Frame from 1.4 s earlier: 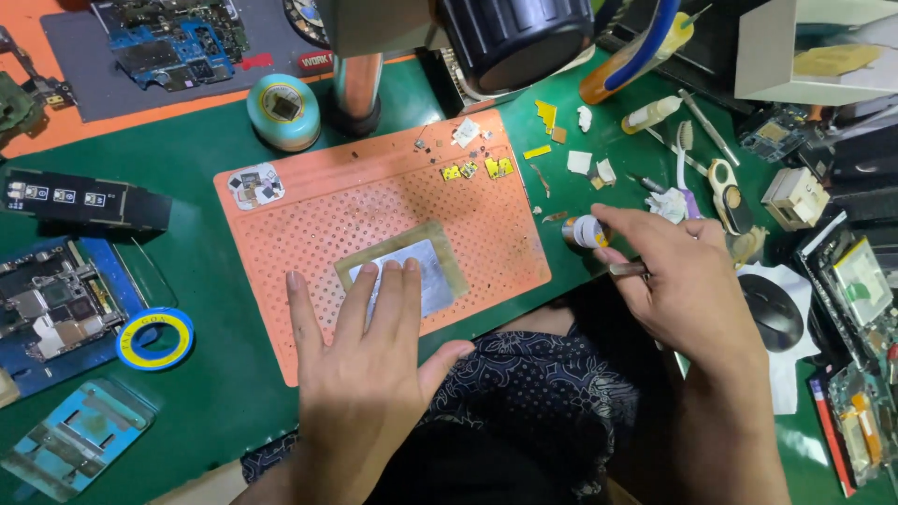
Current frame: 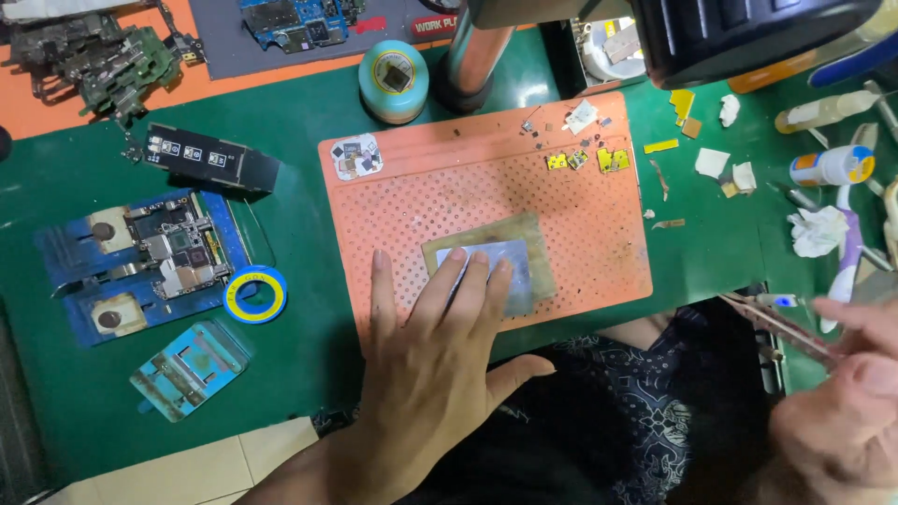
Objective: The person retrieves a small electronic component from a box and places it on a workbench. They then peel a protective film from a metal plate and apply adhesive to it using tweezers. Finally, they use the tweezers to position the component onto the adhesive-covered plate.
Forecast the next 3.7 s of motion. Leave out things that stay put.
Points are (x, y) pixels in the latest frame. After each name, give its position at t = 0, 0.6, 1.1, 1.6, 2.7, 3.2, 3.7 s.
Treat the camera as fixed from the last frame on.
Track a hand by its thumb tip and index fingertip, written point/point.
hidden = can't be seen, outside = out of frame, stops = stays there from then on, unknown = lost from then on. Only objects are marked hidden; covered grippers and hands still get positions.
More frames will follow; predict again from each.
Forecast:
metal tweezers: hidden (553, 347) (556, 345) (668, 409) (650, 326) (849, 498) (702, 291)
left hand: (557, 364)/(509, 267) (527, 364)/(494, 272) (540, 355)/(500, 260) (553, 400)/(541, 295) unknown

